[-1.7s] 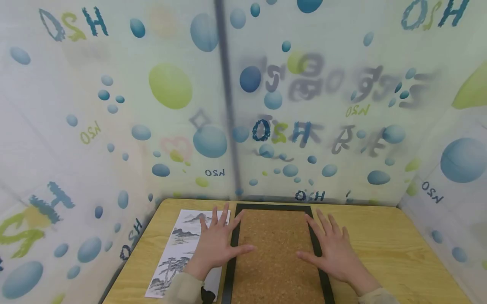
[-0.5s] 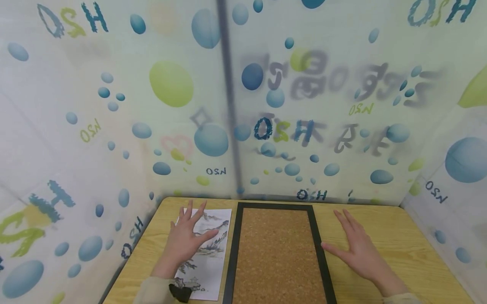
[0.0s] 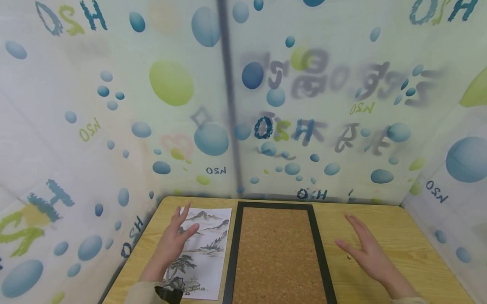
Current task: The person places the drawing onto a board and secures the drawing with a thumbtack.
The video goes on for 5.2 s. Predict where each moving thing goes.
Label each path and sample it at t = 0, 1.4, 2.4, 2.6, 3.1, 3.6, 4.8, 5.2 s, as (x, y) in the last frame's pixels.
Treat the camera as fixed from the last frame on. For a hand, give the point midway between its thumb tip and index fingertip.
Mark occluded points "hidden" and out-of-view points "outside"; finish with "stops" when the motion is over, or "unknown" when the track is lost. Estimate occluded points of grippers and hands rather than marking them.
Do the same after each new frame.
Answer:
ink landscape drawing on white paper: (195, 249) (195, 249) (193, 249) (195, 249) (194, 253) (194, 248) (205, 233) (217, 230)
small metal thumbtack: (348, 258) hidden hidden hidden (350, 259) (350, 256) (351, 238) (348, 230)
left hand: (189, 214) (166, 241) (163, 250) (163, 250) (162, 250) (160, 245) (168, 231) (180, 227)
right hand: (337, 224) (340, 254) (343, 261) (344, 261) (346, 259) (347, 255) (346, 237) (344, 227)

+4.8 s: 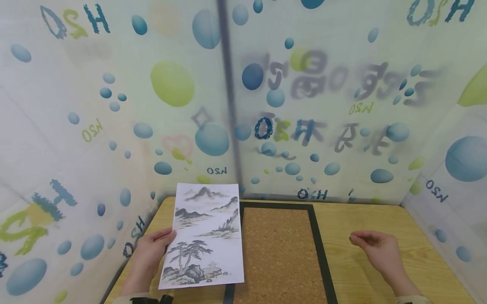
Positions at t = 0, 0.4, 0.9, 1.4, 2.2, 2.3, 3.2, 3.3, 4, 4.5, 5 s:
ink landscape drawing on white paper: (206, 232) (218, 229) (229, 230) (239, 232) (258, 237) (260, 238) (275, 246) (277, 247) (280, 251) stops
small metal thumbtack: (351, 237) (348, 229) (343, 223) (336, 216) (324, 202) (323, 202) (306, 200) (305, 200) (297, 204) (291, 209) (287, 211)
left hand: (169, 231) (181, 227) (193, 228) (204, 228) (223, 232) (225, 233) (240, 239) (242, 240) (245, 245) stops
right hand: (346, 236) (344, 227) (340, 220) (334, 212) (323, 201) (321, 200) (305, 198) (304, 198) (295, 202) (290, 208) (285, 210)

